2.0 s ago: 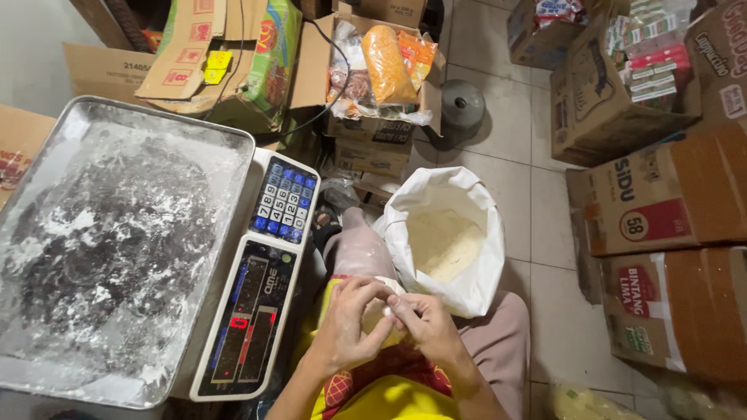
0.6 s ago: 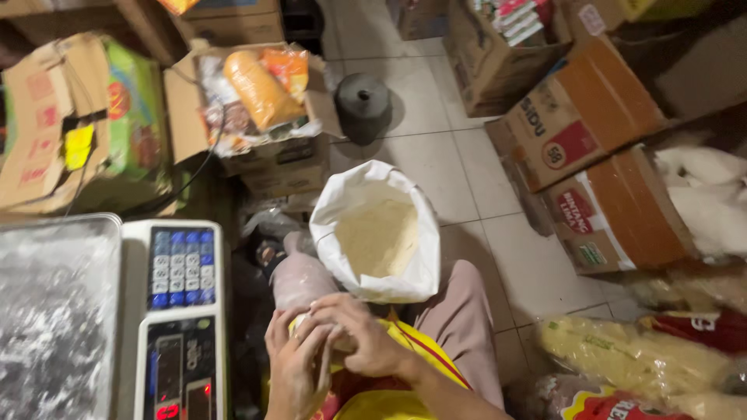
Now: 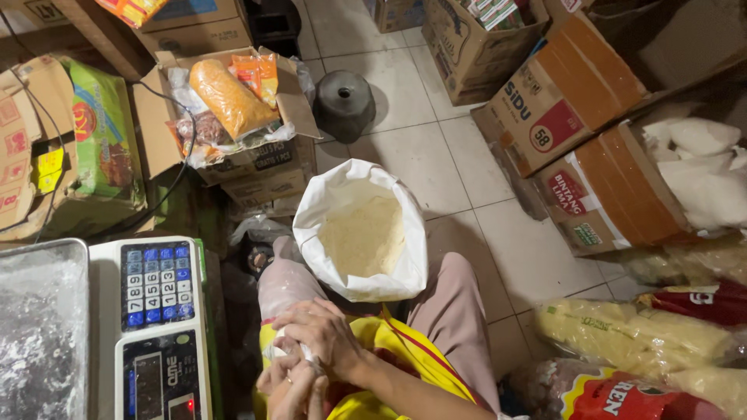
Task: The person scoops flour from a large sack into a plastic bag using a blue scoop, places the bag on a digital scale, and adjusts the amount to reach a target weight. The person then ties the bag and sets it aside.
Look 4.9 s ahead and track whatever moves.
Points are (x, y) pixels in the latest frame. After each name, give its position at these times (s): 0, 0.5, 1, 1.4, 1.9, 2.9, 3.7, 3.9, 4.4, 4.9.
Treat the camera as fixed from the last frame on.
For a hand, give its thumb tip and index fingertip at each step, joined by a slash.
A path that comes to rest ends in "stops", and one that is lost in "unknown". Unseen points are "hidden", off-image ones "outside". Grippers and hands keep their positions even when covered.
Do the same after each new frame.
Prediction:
knotted bag of flour: (294, 354) (315, 347) (368, 321) (433, 334) (454, 347) (700, 193) (738, 195) (738, 195) hidden hidden
left hand: (325, 377)/(318, 370) (331, 381)/(284, 315) (367, 340)/(353, 307) (428, 329)/(415, 308) (449, 341)/(439, 315) (550, 374)/(568, 335) (534, 364)/(543, 336) (515, 349)/(524, 322) (392, 343)/(382, 320) outside
right hand: (280, 349)/(286, 341) (338, 384)/(310, 311) (377, 353)/(365, 315) (435, 361)/(428, 338) (452, 365)/(450, 345) (688, 224)/(717, 219) (555, 310)/(562, 301) (510, 303)/(515, 290) (386, 305)/(380, 288) outside

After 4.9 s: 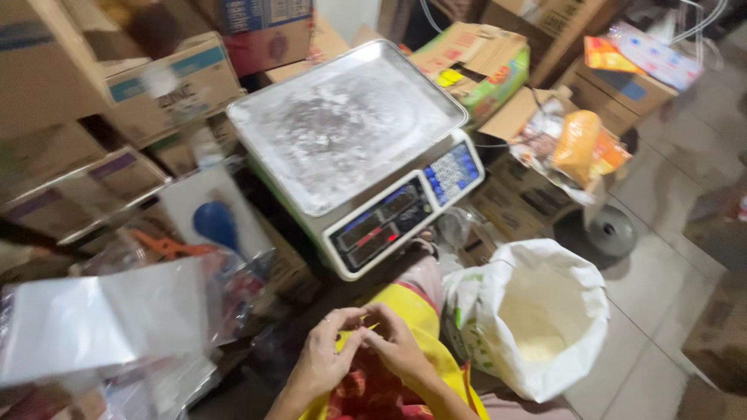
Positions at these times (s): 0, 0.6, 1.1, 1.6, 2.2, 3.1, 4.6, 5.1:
clear plastic bag: hidden hidden hidden (171, 296) (226, 304) (275, 283) (417, 351) (373, 327)
pack of clear plastic bags: (111, 317) (111, 317) (80, 311) (62, 310) (80, 315) (95, 320) (122, 303) (122, 303)
left hand: (360, 333)/(360, 313) (219, 309)/(207, 299) (171, 307)/(165, 315) (171, 309)/(165, 316) (263, 319)/(265, 320) (126, 278)/(125, 274) (400, 354)/(387, 339) (348, 351)/(371, 344)
right hand: (361, 332)/(359, 317) (252, 326)/(246, 310) (181, 299)/(197, 303) (224, 297)/(229, 290) (268, 331)/(279, 318) (312, 305)/(315, 290) (472, 349)/(475, 345) (383, 355)/(391, 322)

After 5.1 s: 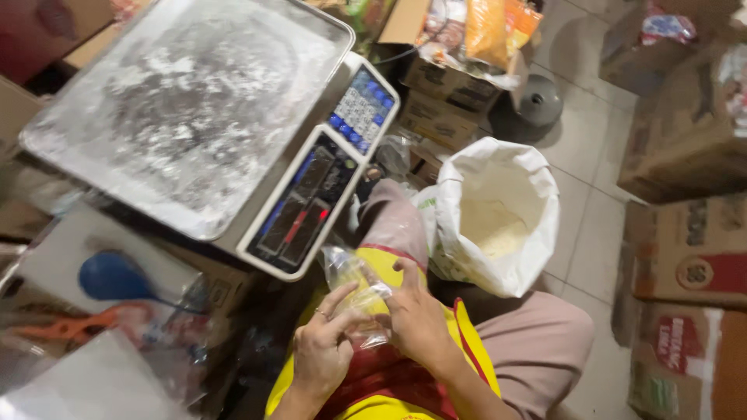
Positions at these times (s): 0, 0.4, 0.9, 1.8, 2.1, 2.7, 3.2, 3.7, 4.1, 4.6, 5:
clear plastic bag: (357, 297) (276, 332) (290, 317) (321, 295) (382, 272) (435, 193) (449, 146) (448, 149) (450, 150) (451, 148) (458, 149)
blue plastic scoop: (117, 278) (117, 278) (111, 275) (224, 287) (342, 283) (488, 219) (506, 226) (510, 236) (470, 249) (440, 253) (470, 235)
left hand: (342, 333)/(361, 317) (273, 341)/(270, 333) (269, 339)/(279, 331) (307, 325)/(309, 311) (368, 301)/(360, 269) (408, 220)/(430, 197) (434, 165)/(447, 142) (433, 169)/(446, 147) (433, 169)/(445, 148) (432, 164)/(448, 142) (460, 167)/(457, 137)
right hand: (377, 319)/(373, 284) (260, 369)/(239, 351) (164, 313)/(151, 277) (292, 317)/(284, 306) (405, 310)/(387, 303) (499, 249)/(497, 247) (476, 237)/(496, 240) (489, 247)/(501, 248) (478, 256)/(476, 261) (454, 252)/(454, 252) (496, 231)/(493, 229)

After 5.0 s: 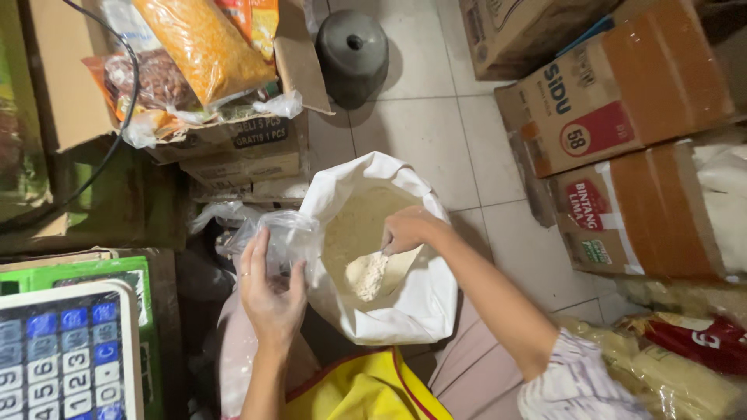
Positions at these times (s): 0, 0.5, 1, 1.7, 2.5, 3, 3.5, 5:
clear plastic bag: (278, 243) (287, 247) (376, 248) (352, 262) (241, 254) (238, 252) (245, 250) (350, 276)
blue plastic scoop: (368, 274) (402, 248) (405, 242) (475, 268) (364, 240) (373, 213) (357, 261) (421, 221)
left hand: (296, 263)/(265, 230) (354, 261)/(348, 216) (377, 267)/(373, 211) (321, 286)/(321, 221) (219, 294)/(199, 230) (243, 284)/(205, 250) (246, 283)/(208, 244) (334, 275)/(328, 210)
right hand: (391, 254)/(387, 248) (455, 226)/(448, 214) (434, 265)/(433, 254) (536, 283)/(533, 282) (372, 239)/(377, 240) (385, 218)/(389, 220) (357, 266)/(359, 260) (489, 185)/(481, 169)

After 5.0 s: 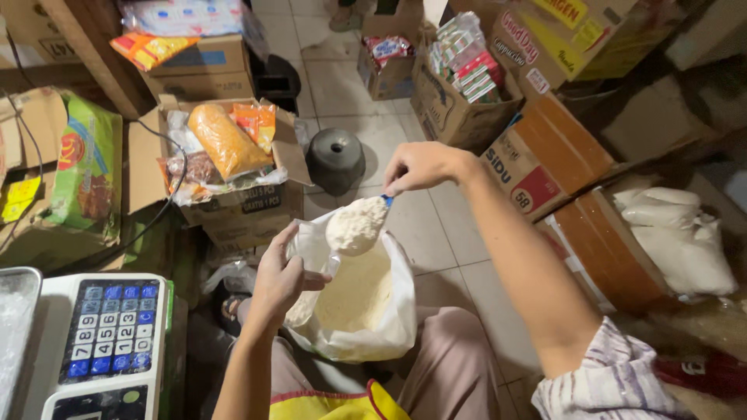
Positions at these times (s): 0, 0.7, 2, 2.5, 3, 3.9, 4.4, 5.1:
clear plastic bag: (310, 268) (333, 246) (231, 277) (222, 321) (232, 318) (296, 270) (327, 267) (355, 270)
blue plastic scoop: (356, 226) (336, 229) (351, 295) (355, 325) (334, 340) (362, 219) (347, 225) (371, 234)
left hand: (296, 263)/(295, 225) (315, 231)/(317, 204) (199, 313)/(194, 255) (188, 347)/(176, 295) (209, 352)/(197, 289) (274, 275)/(271, 231) (314, 244)/(316, 210) (340, 265)/(335, 224)
right hand: (393, 196)/(391, 190) (350, 255)/(366, 231) (363, 286)/(364, 290) (365, 324)/(362, 320) (352, 324)/(348, 323) (401, 189)/(394, 188) (385, 187)/(380, 186) (407, 238)/(405, 229)

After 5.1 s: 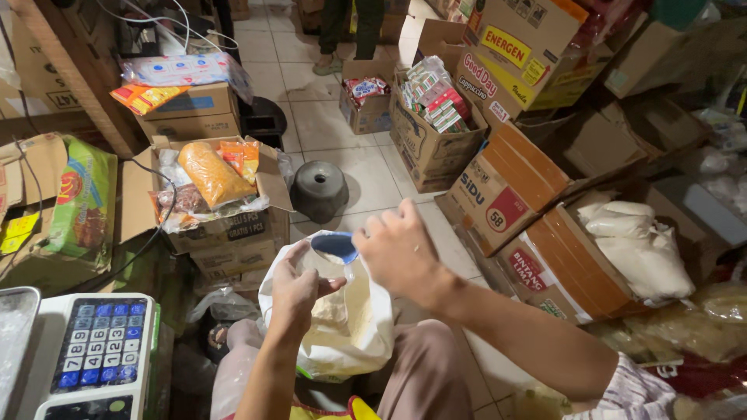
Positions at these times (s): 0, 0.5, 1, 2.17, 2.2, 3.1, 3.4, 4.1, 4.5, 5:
clear plastic bag: (327, 283) (295, 270) (219, 275) (181, 382) (181, 383) (247, 306) (281, 281) (319, 274) (312, 278) (286, 282)
blue plastic scoop: (335, 246) (371, 249) (333, 317) (322, 376) (322, 376) (341, 287) (344, 237) (314, 246) (319, 247) (365, 261)
left hand: (312, 278)/(308, 242) (276, 279)/(274, 237) (200, 295)/(197, 243) (104, 406)/(111, 369) (104, 407)/(111, 370) (227, 323)/(229, 267) (269, 289)/(263, 247) (309, 267)/(303, 227) (297, 269)/(290, 235) (269, 282)/(263, 243)
right hand: (367, 248)/(365, 241) (404, 234)/(402, 234) (343, 310)/(344, 310) (336, 358)/(333, 360) (337, 358)/(333, 360) (369, 266)/(365, 262) (380, 211)/(378, 208) (333, 268)/(345, 249) (364, 249)/(362, 241) (389, 253)/(399, 251)

